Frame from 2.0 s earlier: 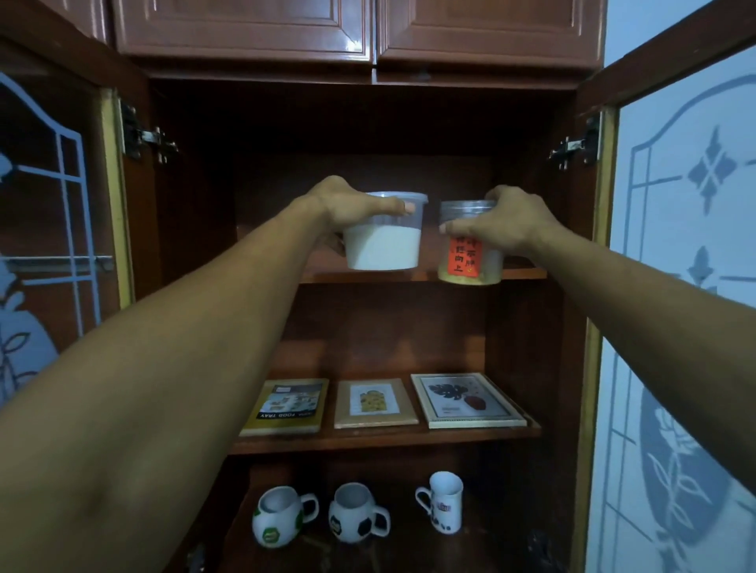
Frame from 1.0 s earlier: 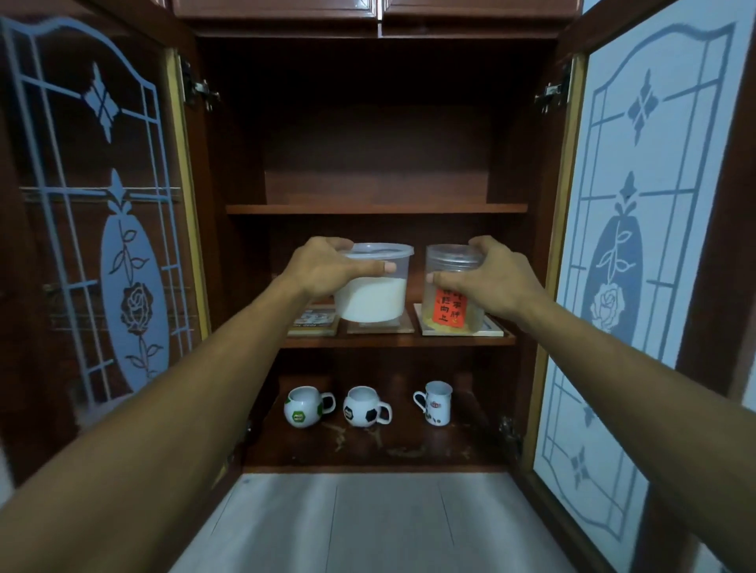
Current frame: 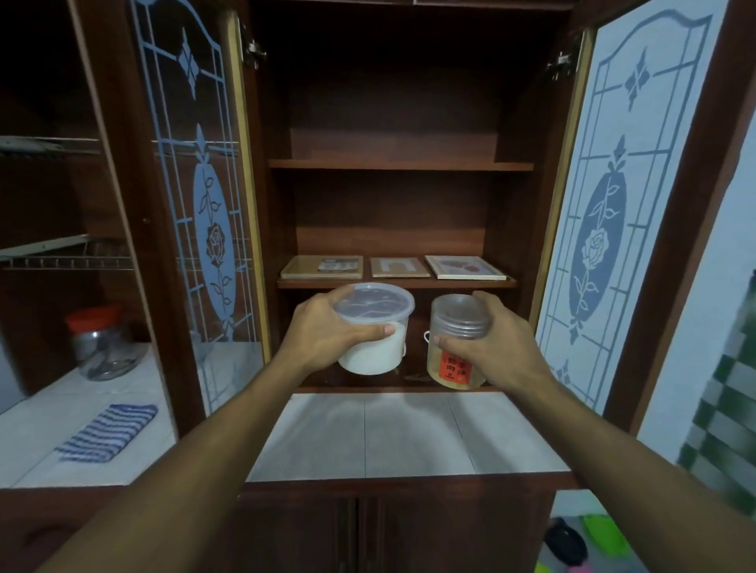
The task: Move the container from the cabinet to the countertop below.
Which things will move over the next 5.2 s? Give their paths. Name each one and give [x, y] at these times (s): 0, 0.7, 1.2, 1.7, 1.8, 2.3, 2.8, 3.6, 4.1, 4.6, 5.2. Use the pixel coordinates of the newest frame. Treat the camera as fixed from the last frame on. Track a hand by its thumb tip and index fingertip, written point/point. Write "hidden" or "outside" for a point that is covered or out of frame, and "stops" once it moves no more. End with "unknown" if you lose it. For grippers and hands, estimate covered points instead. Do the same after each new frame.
clear plastic tub of white powder: [373, 328] [286, 373] [143, 417] [5, 409] outside outside [67, 358] [175, 338] [210, 342] [222, 346] [226, 346]
clear jar with orange label: [458, 341] [388, 390] [281, 419] [104, 423] [61, 423] [34, 401] [136, 363] [223, 337] [250, 349] [261, 351] [260, 350]
left hand: [394, 326]/[369, 289] [294, 377]/[269, 317] [130, 433]/[148, 358] outside/[3, 350] outside outside [59, 360]/[63, 325] [176, 340]/[171, 316] [214, 345]/[202, 323] [228, 349]/[213, 328] [231, 353]/[220, 333]
right hand: [434, 335]/[470, 291] [360, 387]/[406, 329] [240, 420]/[308, 344] [52, 428]/[137, 347] [6, 427]/[98, 350] outside/[82, 336] [104, 360]/[171, 320] [202, 330]/[245, 316] [229, 343]/[269, 335] [239, 349]/[278, 338] [238, 349]/[276, 338]

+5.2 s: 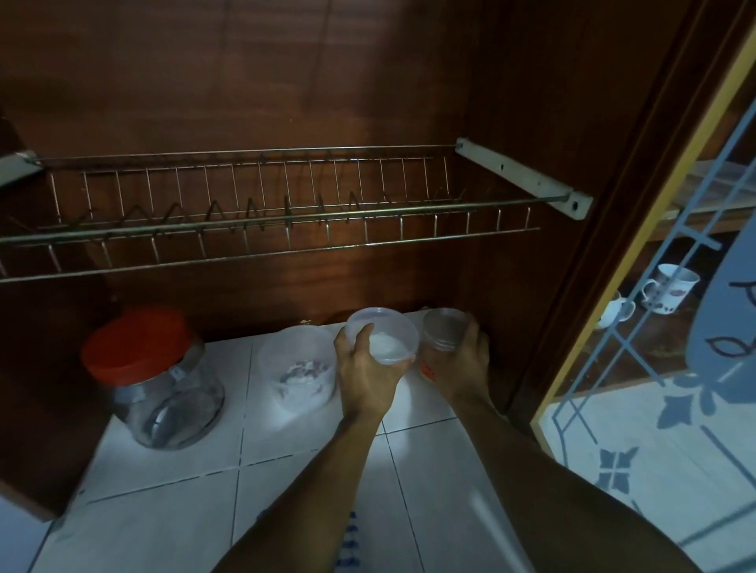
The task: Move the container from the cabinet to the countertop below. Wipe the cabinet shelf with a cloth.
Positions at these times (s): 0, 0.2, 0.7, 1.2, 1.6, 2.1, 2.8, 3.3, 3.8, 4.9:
blue and white checked cloth: [348, 543] [348, 543] [348, 543] [348, 543] [348, 543] [348, 543] outside [295, 571] [294, 546] outside
left hand: [412, 359]/[369, 324] [414, 357]/[371, 324] [415, 359]/[369, 327] [414, 377]/[363, 330] [403, 390]/[356, 348] [251, 493]/[248, 467] outside [263, 566]/[263, 520] [259, 557]/[270, 504] outside
right hand: [413, 348]/[465, 320] [417, 350]/[467, 323] [415, 352]/[464, 321] [416, 355]/[466, 317] [417, 363]/[468, 328] [332, 505]/[359, 471] [332, 565]/[333, 527] [319, 561]/[312, 526] [324, 529]/[305, 504] outside

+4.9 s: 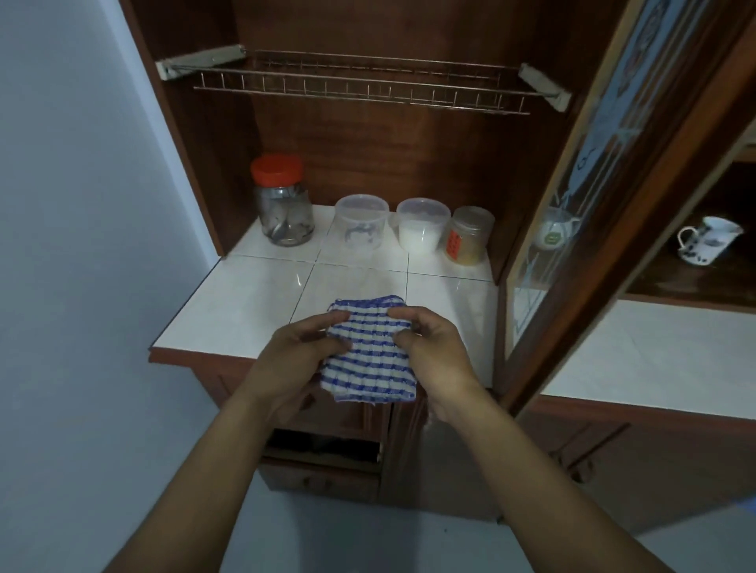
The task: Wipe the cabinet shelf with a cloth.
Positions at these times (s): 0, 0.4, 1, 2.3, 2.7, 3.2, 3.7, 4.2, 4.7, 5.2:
blue and white checked cloth: [369, 350] [410, 393] [652, 457] outside outside outside outside outside outside outside
left hand: [349, 347]/[354, 317] [392, 396]/[396, 360] [702, 489]/[687, 440] outside outside outside outside outside outside outside
right hand: [400, 335]/[386, 314] [450, 386]/[437, 360] outside/[743, 442] outside outside outside outside outside outside outside

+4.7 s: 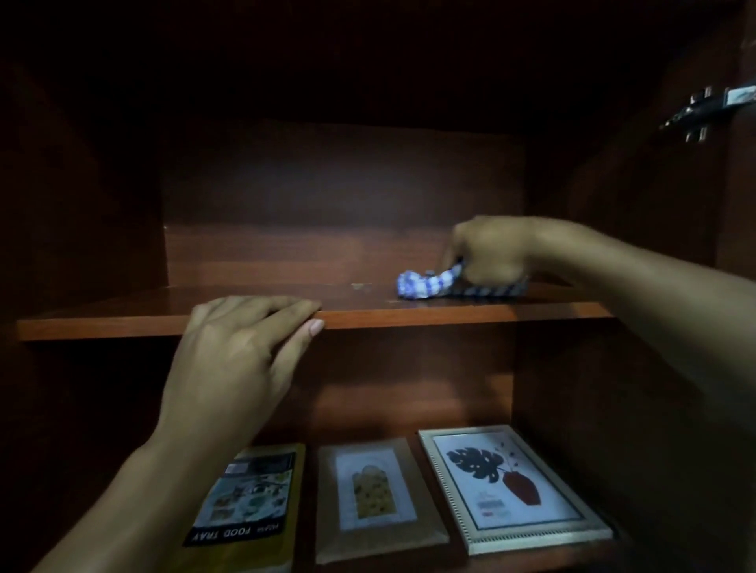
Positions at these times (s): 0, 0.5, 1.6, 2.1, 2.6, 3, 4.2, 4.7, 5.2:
blue and white checked cloth: [458, 284] [375, 284] [339, 279] [258, 279] [160, 289] [379, 279] hidden [329, 284] [345, 306]
left hand: [312, 327]/[308, 307] [311, 325]/[311, 305] [238, 344]/[240, 313] [165, 349]/[166, 312] [118, 346]/[140, 312] [237, 320]/[241, 302] unknown
right hand: [460, 273]/[462, 291] [393, 271]/[372, 292] [348, 273]/[342, 287] [285, 264]/[277, 285] [205, 265]/[169, 299] [393, 265]/[376, 289] unknown

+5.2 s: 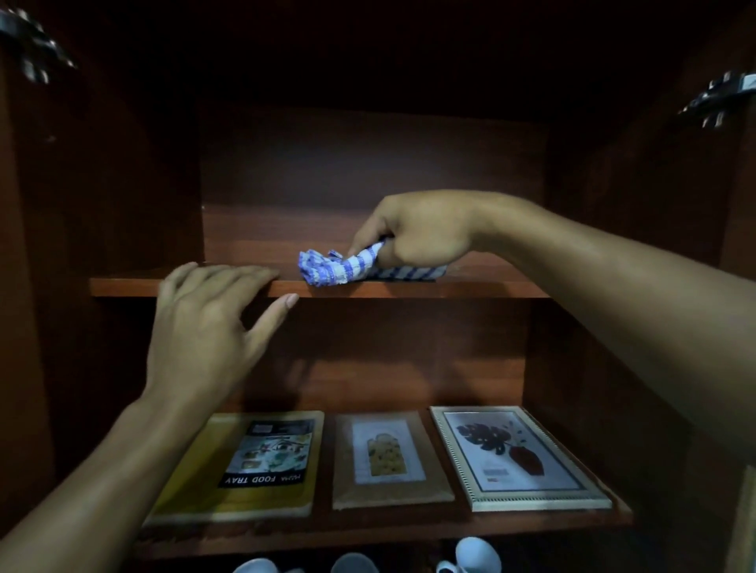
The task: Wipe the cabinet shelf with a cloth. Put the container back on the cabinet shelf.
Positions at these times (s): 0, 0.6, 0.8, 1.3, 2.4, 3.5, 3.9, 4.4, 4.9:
blue and white checked cloth: [369, 266] [370, 270] [381, 277] [415, 457] outside outside outside stops
left hand: [286, 297]/[269, 276] [293, 314]/[265, 274] [305, 329]/[278, 281] [382, 483]/[404, 472] outside outside outside [380, 523]/[369, 383] outside/[353, 541]
right hand: [378, 257]/[346, 275] [403, 246]/[381, 263] [414, 241]/[405, 259] [443, 430]/[448, 436] outside outside outside [464, 552]/[491, 378] outside/[597, 521]

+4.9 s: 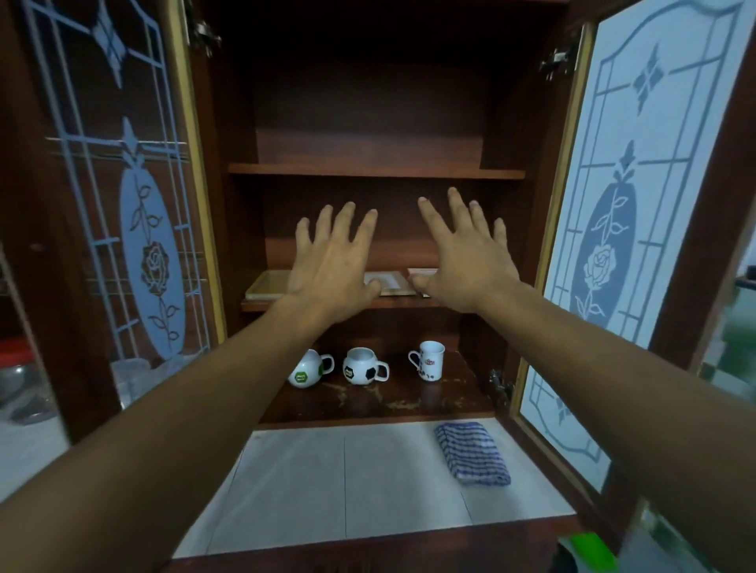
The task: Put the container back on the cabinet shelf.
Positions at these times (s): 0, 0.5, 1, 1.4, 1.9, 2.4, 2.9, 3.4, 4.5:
left hand: [380, 274]/[369, 202] [320, 306]/[314, 213] [156, 350]/[134, 228] outside outside outside outside [8, 360]/[6, 325] [33, 365]/[20, 333]
right hand: [410, 273]/[425, 190] [362, 311]/[385, 209] [194, 367]/[231, 246] outside outside outside outside/[24, 313] [30, 383]/[81, 352] [76, 386]/[133, 366]

